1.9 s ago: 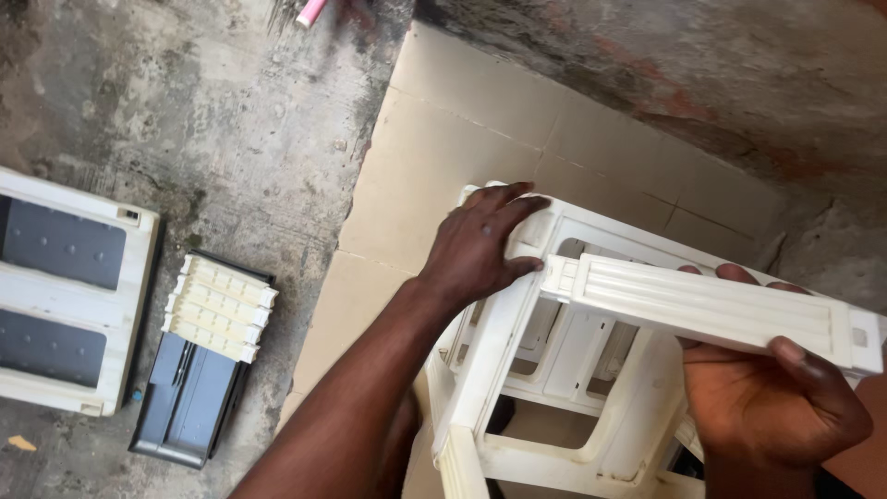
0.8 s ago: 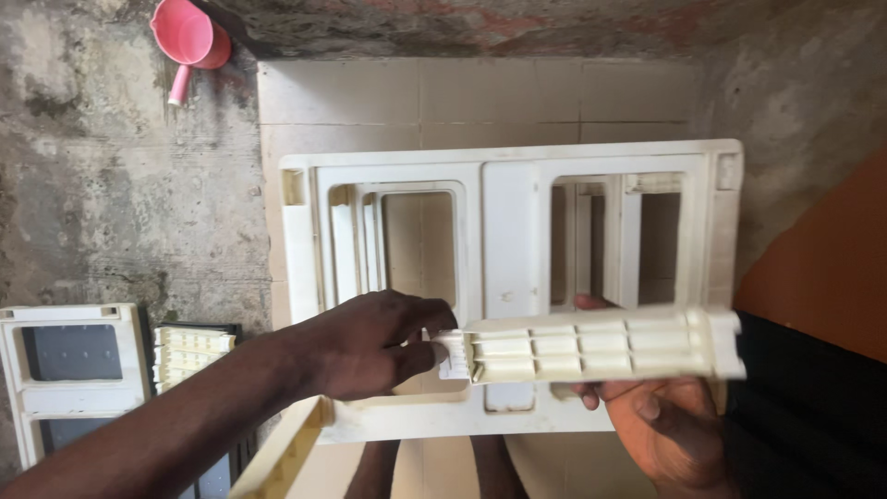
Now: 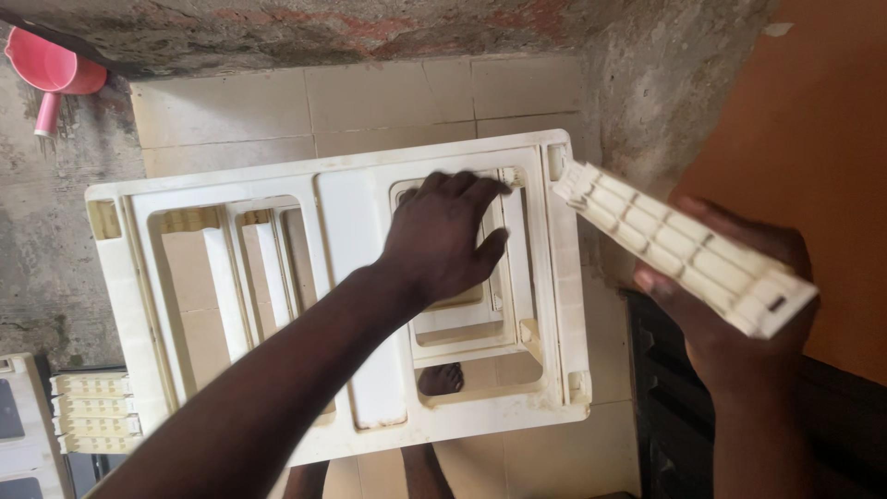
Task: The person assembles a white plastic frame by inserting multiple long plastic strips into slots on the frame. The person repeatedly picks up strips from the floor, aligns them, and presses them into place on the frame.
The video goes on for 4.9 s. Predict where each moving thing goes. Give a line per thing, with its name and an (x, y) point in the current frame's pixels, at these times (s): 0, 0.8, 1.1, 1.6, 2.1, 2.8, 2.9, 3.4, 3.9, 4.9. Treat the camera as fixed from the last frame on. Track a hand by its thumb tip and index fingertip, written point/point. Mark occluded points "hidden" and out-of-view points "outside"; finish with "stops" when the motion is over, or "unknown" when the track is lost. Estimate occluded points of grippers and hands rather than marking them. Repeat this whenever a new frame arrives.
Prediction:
white ribbed plastic strip: (679, 247) (625, 178) (601, 149) (617, 139) (618, 139) (617, 142) (615, 137) (635, 128) (659, 126) hidden
left hand: (498, 241)/(500, 189) (564, 196)/(567, 131) (580, 188)/(570, 125) (572, 186)/(564, 130) (573, 186)/(563, 120) (576, 178)/(565, 114) (572, 173)/(563, 114) (560, 263)/(531, 213) outside outside
right hand: (646, 270)/(681, 220) (602, 208)/(629, 143) (579, 183)/(605, 130) (588, 175)/(603, 119) (583, 176)/(587, 117) (571, 175)/(583, 115) (574, 174)/(584, 119) (581, 171)/(588, 127) (572, 177)/(575, 140) outside

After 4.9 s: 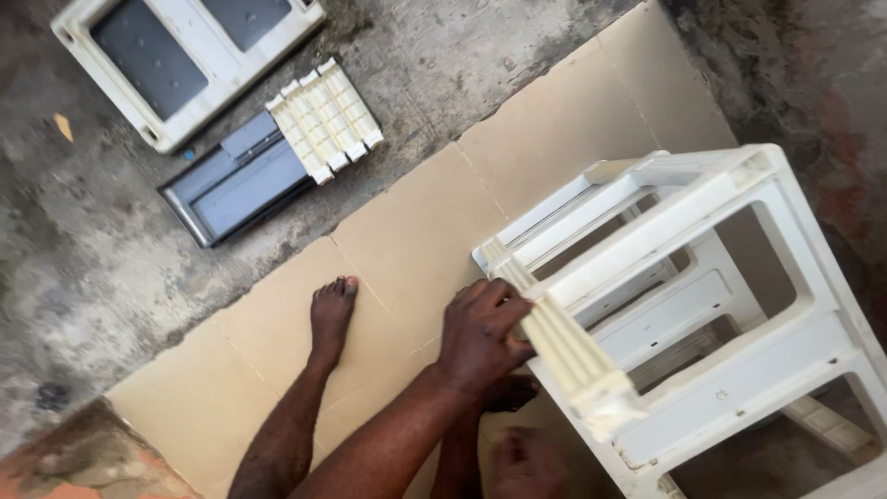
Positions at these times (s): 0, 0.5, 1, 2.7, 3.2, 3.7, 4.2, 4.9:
white ribbed plastic strip: (299, 141) (299, 141) (299, 141) (295, 113) (431, 63) (415, 40) (408, 55) (464, 224)
left hand: (544, 338)/(531, 308) (288, 281)/(290, 259) (155, 275)/(154, 276) outside unknown
right hand: (502, 432)/(510, 430) (351, 343)/(358, 339) (313, 231)/(315, 233) unknown

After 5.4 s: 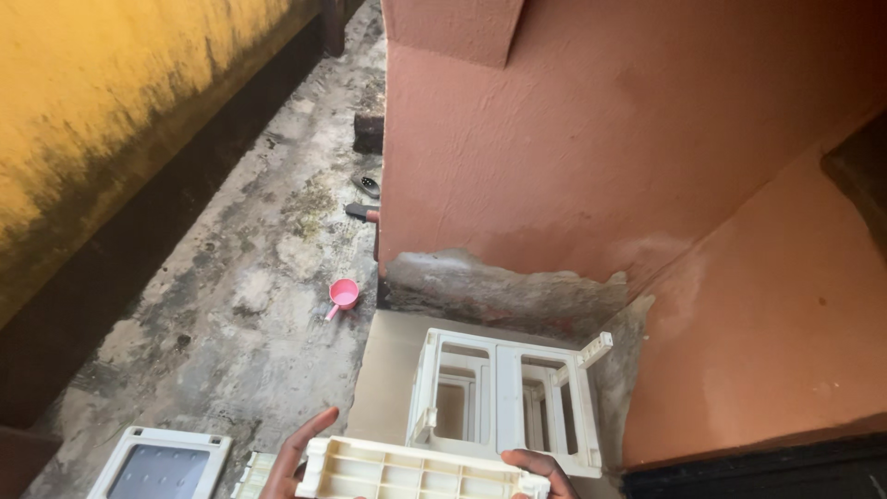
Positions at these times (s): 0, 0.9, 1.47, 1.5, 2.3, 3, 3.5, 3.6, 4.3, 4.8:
white ribbed plastic strip: (420, 475) (518, 434) (486, 371) (483, 367) (430, 359) (428, 341) stops
left hand: (355, 474)/(328, 404) (526, 456)/(520, 392) (488, 392)/(481, 337) (480, 386)/(470, 339) (426, 346)/(416, 374) (404, 354)/(401, 348) (402, 354)/(403, 348) (402, 355)/(404, 348) (402, 353)/(404, 348) (404, 354)/(404, 356)
right hand: (516, 481)/(512, 451) (540, 439)/(531, 406) (494, 411)/(507, 376) (490, 405)/(504, 372) (431, 366)/(440, 347) (430, 357)/(439, 339) stops

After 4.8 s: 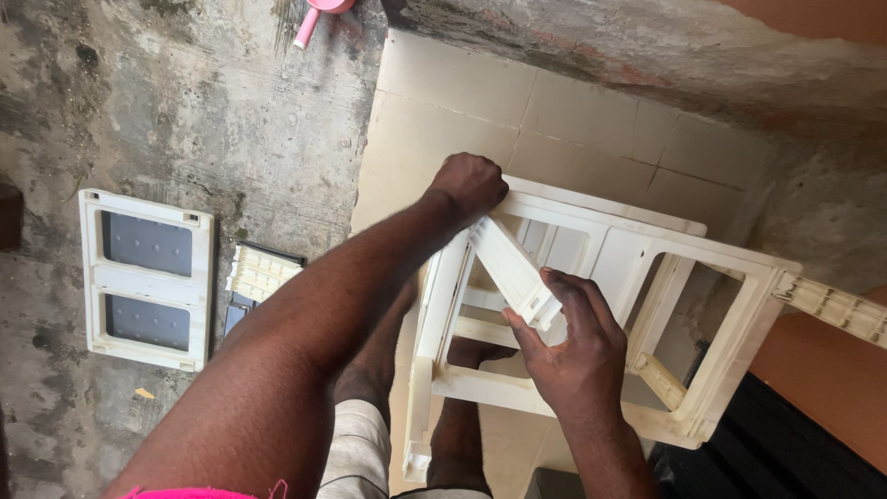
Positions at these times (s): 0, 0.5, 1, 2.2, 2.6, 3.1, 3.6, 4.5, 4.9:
white ribbed plastic strip: (514, 270) (512, 269) (509, 261) (497, 252) (497, 244) (495, 246) (489, 230) (487, 242) (499, 237)
left hand: (477, 198)/(476, 201) (474, 197)/(473, 197) (462, 225)/(467, 195) (481, 242)/(501, 209) (481, 239)/(498, 207) (475, 237)/(500, 204) (474, 234)/(494, 200) (482, 238)/(485, 190) (483, 248)/(481, 176)
right hand: (509, 316)/(544, 278) (507, 316)/(540, 278) (506, 315)/(535, 276) (482, 276)/(500, 235) (487, 264)/(503, 225) (481, 265)/(497, 231) (478, 251)/(493, 213) (470, 268)/(493, 220) (478, 271)/(520, 203)

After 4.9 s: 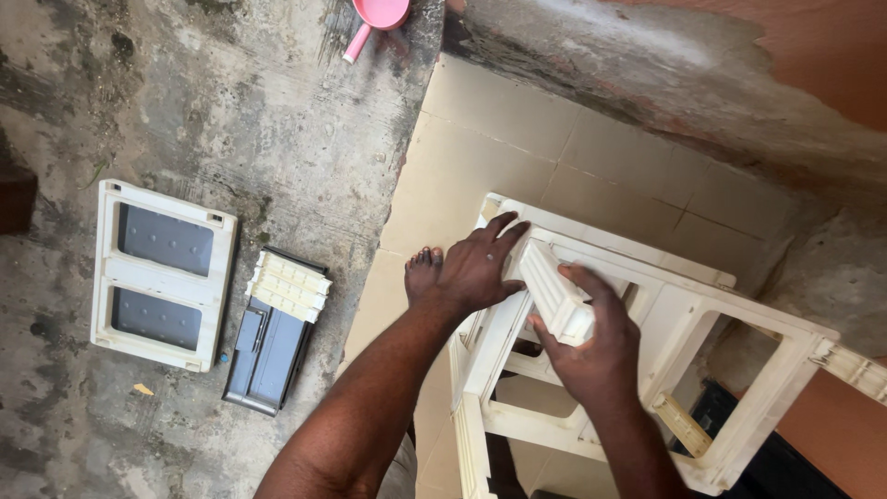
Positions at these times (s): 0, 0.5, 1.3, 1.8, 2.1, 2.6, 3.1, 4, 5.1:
white ribbed plastic strip: (554, 291) (609, 283) (602, 287) (594, 290) (591, 289) (595, 294) (599, 296) (592, 210) (570, 236)
left hand: (522, 289)/(527, 220) (528, 290)/(540, 220) (525, 284)/(537, 217) (529, 228)/(527, 218) (530, 222)/(531, 219) (532, 215)/(526, 216) (523, 216)/(520, 207) (515, 287)/(506, 249) (514, 281)/(505, 241)
right hand: (528, 321)/(580, 262) (579, 313)/(613, 269) (585, 309)/(612, 267) (573, 312)/(600, 268) (569, 308)/(594, 262) (570, 310)/(596, 268) (577, 310)/(602, 271) (596, 212)/(615, 170) (552, 261)/(575, 219)

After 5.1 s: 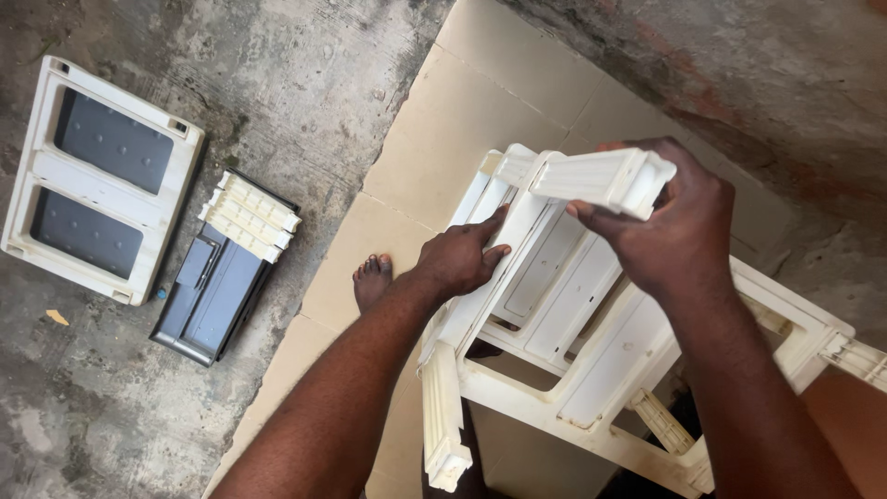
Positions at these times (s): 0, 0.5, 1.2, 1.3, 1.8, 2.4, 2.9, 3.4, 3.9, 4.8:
white ribbed plastic strip: (600, 179) (592, 204) (589, 210) (594, 201) (597, 186) (613, 128) (618, 115) (594, 151) (574, 207) (588, 168)
right hand: (573, 207)/(608, 160) (559, 229)/(595, 172) (562, 234)/(602, 179) (566, 230)/(601, 175) (572, 215)/(604, 168) (612, 134)/(638, 100) (620, 124)/(642, 84) (570, 176)/(601, 128) (546, 225)/(580, 169) (558, 195)/(588, 146)

